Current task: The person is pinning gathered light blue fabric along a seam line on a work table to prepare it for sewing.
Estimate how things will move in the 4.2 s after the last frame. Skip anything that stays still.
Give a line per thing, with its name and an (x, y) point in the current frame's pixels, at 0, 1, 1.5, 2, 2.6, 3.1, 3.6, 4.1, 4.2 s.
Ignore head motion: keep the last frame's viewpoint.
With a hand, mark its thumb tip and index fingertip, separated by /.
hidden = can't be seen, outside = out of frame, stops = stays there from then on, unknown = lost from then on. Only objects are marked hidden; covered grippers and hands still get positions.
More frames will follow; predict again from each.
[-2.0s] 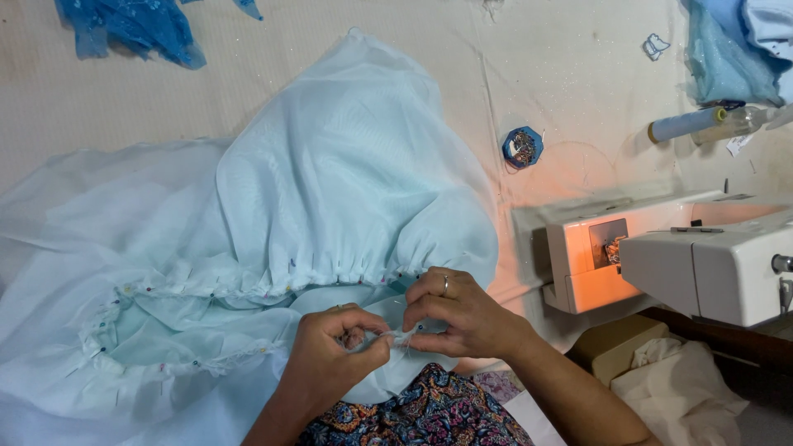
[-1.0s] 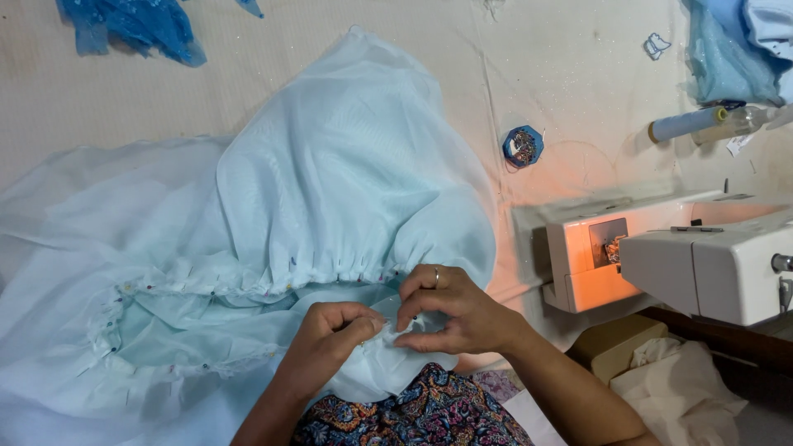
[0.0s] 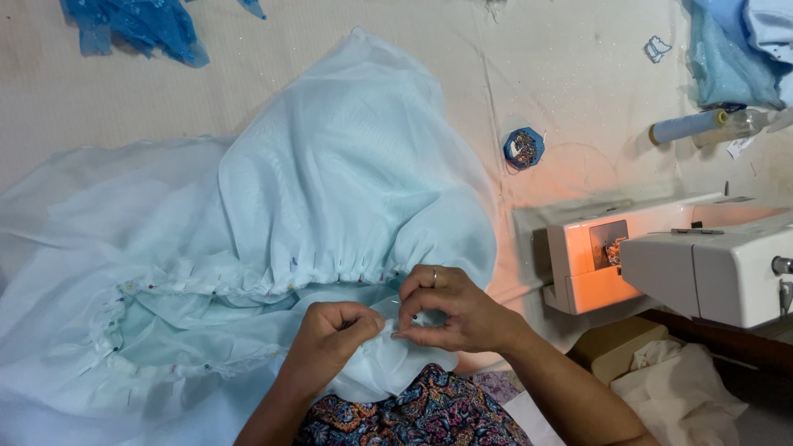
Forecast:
light blue gathered fabric skirt: (255, 254) (240, 267) (236, 281) (235, 285) (238, 286) (235, 284) (276, 241) stops
straight sewing pin: hidden (399, 303) (367, 320) (363, 319) (362, 314) (355, 319) hidden hidden hidden
left hand: (382, 319)/(386, 334) (376, 326)/(378, 321) (377, 324)/(377, 325) (378, 327)/(369, 328) (379, 329)/(372, 326) (376, 332)/(372, 325) (314, 340)/(312, 316) (293, 336)/(297, 302) (292, 335)/(299, 305)
right hand: (397, 335)/(402, 326) (418, 299)/(405, 294) (378, 319)/(375, 312) (373, 317)/(371, 312) (371, 306)/(371, 305) (366, 311)/(368, 316) (447, 226)/(432, 216) (521, 147)/(520, 149) (521, 148)/(521, 149)

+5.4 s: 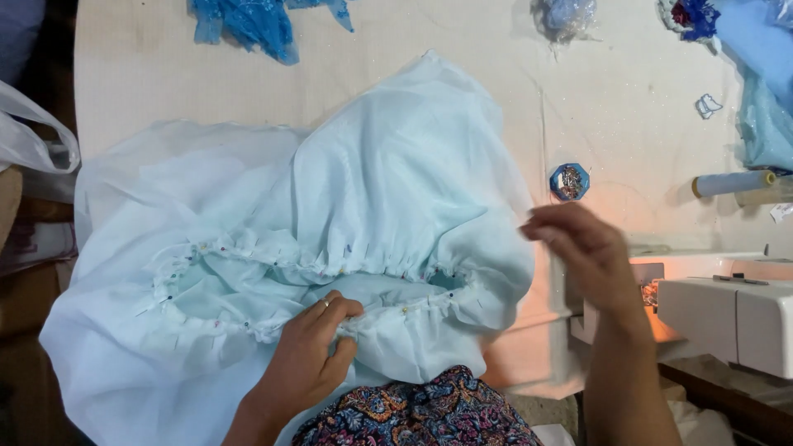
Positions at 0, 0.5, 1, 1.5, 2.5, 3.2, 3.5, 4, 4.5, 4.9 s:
light blue gathered fabric skirt: (295, 254) (292, 254) (292, 253) (294, 253) (293, 252) (293, 252) (293, 253) (291, 256) (287, 262) (283, 266)
straight sewing pin: (520, 230) hidden hidden hidden hidden hidden hidden hidden (440, 246) (409, 290)
left hand: (348, 336)/(360, 317) (367, 351)/(370, 332) (373, 368)/(376, 347) (374, 368)/(380, 363) (371, 366)/(378, 366) (369, 367)/(376, 372) (370, 367)/(373, 378) (383, 353)/(389, 340) (377, 332)/(378, 327) (375, 330)/(375, 325)
right hand: (535, 233)/(527, 222) (384, 354)/(394, 327) (400, 366)/(404, 351) (412, 373)/(409, 361) (410, 369)/(409, 358) (410, 368)/(406, 343) (408, 371)/(403, 356) (397, 348)/(396, 337) (467, 259)/(444, 246) (432, 294)/(417, 288)

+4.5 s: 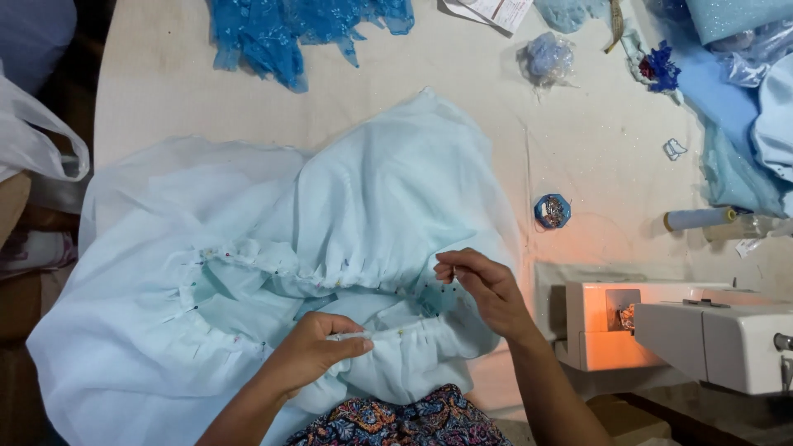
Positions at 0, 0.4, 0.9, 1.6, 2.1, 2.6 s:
straight sewing pin: (434, 260) (404, 299) (371, 326) (368, 327) (366, 331) (359, 333)
right hand: (458, 273)/(437, 260) (426, 303)/(412, 297) (380, 326)/(384, 316) (377, 321)/(377, 316) (372, 330)/(374, 323) (368, 331)/(368, 327)

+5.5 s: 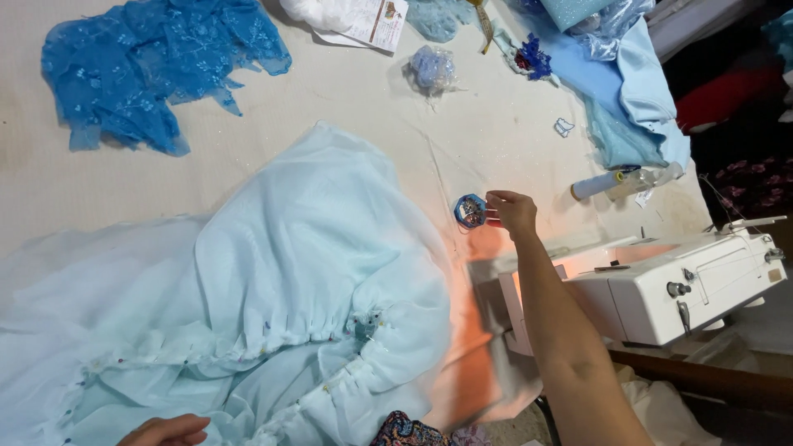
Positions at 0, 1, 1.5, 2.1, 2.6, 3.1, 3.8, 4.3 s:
light blue gathered fabric skirt: (254, 310) (227, 356) (304, 370) (259, 406) (254, 358) (243, 335) (235, 331) (234, 332)
straight sewing pin: hidden hidden (647, 186) (401, 376) (392, 294) (309, 350) hidden hidden
right hand: (488, 197)/(488, 197) (366, 370)/(368, 365) (708, 175)/(684, 184) (411, 379)/(418, 376) (407, 295)/(410, 298) (333, 355)/(315, 348) (323, 394)/(324, 366) (324, 395)/(325, 368)

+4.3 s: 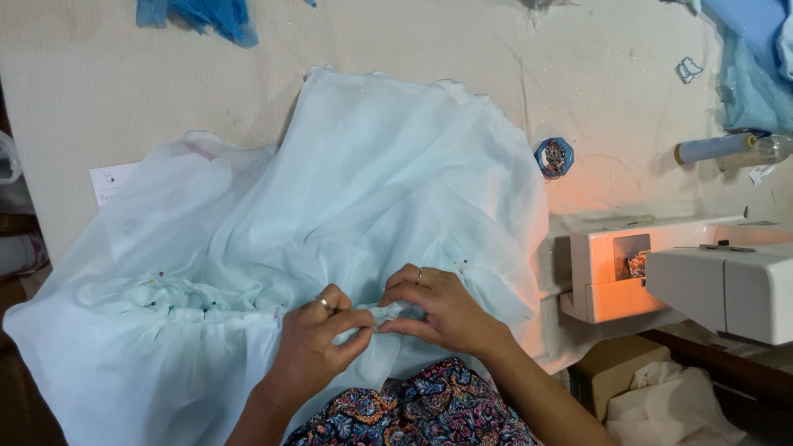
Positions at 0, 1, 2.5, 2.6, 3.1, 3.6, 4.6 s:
light blue gathered fabric skirt: (295, 250) (296, 253) (285, 271) (285, 271) (287, 270) (290, 270) (335, 234)
left hand: (367, 322)/(371, 328) (369, 328)/(363, 308) (362, 314)/(362, 310) (362, 313)/(359, 314) (363, 315)/(356, 315) (366, 323)/(359, 313) (338, 328)/(333, 310)
right hand: (381, 330)/(383, 303) (384, 320)/(385, 308) (356, 305)/(354, 299) (357, 304)/(355, 299) (351, 311)/(350, 308) (354, 295)/(357, 296) (534, 155)/(527, 148)

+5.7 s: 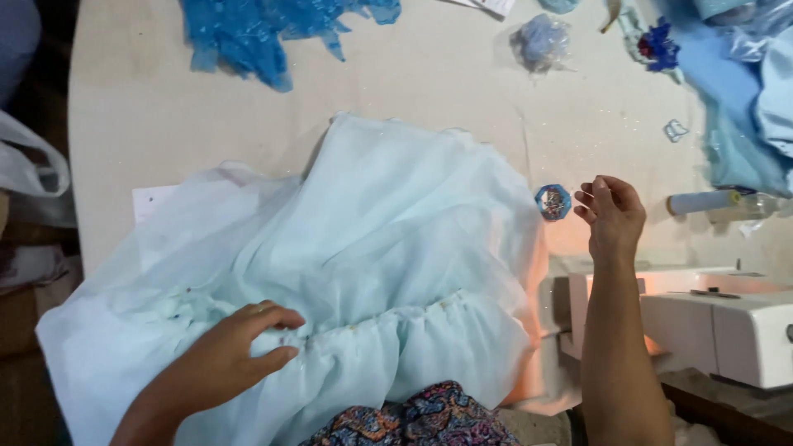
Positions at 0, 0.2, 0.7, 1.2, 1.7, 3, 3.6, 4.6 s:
light blue gathered fabric skirt: (310, 279) (310, 288) (312, 293) stops
straight sewing pin: (592, 181) (532, 215) (334, 328) (352, 360) (356, 374) (352, 397) (352, 389) (353, 384)
left hand: (293, 349)/(305, 329) (314, 372)/(323, 328) (326, 397)/(317, 372) (342, 393)/(337, 369) (334, 395)/(326, 405) (328, 402)/(327, 401) (325, 397)/(323, 416) (325, 401)/(320, 418)
right hand: (593, 183)/(593, 182) (451, 261)/(452, 258) (343, 328)/(340, 323) (365, 357)/(361, 352) (362, 373)/(360, 366) (359, 399)/(356, 390) (360, 386)/(359, 379) (361, 384)/(361, 375)

